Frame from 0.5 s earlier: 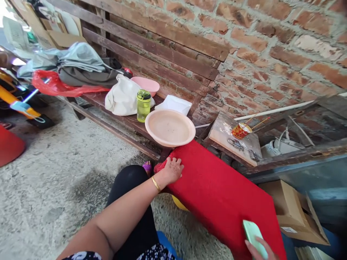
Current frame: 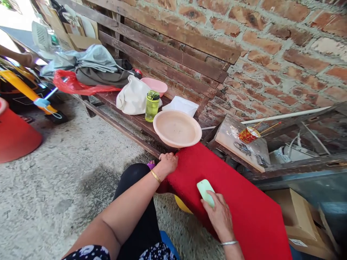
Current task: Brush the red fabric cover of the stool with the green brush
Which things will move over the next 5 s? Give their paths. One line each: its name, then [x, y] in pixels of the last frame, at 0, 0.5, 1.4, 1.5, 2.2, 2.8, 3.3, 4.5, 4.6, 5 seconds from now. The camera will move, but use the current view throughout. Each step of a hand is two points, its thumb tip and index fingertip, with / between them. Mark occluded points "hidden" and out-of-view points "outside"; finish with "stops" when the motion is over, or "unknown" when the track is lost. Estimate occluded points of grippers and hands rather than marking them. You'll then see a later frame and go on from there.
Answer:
light green brush: [206, 191] [228, 201] [240, 205] [231, 196] [212, 177] [199, 163] [243, 196] [205, 152] [203, 151] [224, 163]
right hand: [206, 200]/[208, 193] [226, 206]/[227, 203] [229, 200]/[231, 196] [229, 200]/[231, 196] unknown

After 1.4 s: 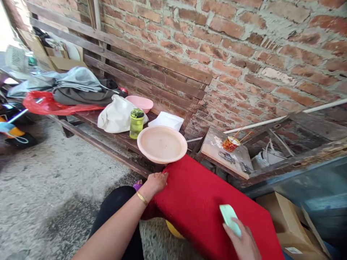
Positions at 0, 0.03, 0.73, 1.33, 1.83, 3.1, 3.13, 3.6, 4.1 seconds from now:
light green brush: [230, 219] [221, 210] [201, 191] [187, 178] [232, 208] [192, 165] [190, 164] [211, 174] [239, 192]

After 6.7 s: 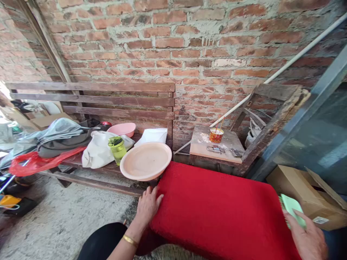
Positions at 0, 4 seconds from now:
light green brush: [292, 209] [277, 230]
right hand: [287, 209]/[292, 209] [273, 235]/[278, 231]

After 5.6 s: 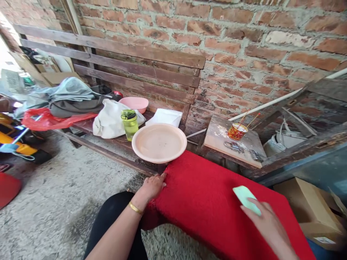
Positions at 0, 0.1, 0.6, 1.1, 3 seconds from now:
light green brush: [246, 199] [204, 182] [236, 199] [268, 218] outside
right hand: [247, 206]/[246, 201] [204, 193]/[205, 185] [239, 211]/[235, 201] [256, 218]/[252, 211] outside

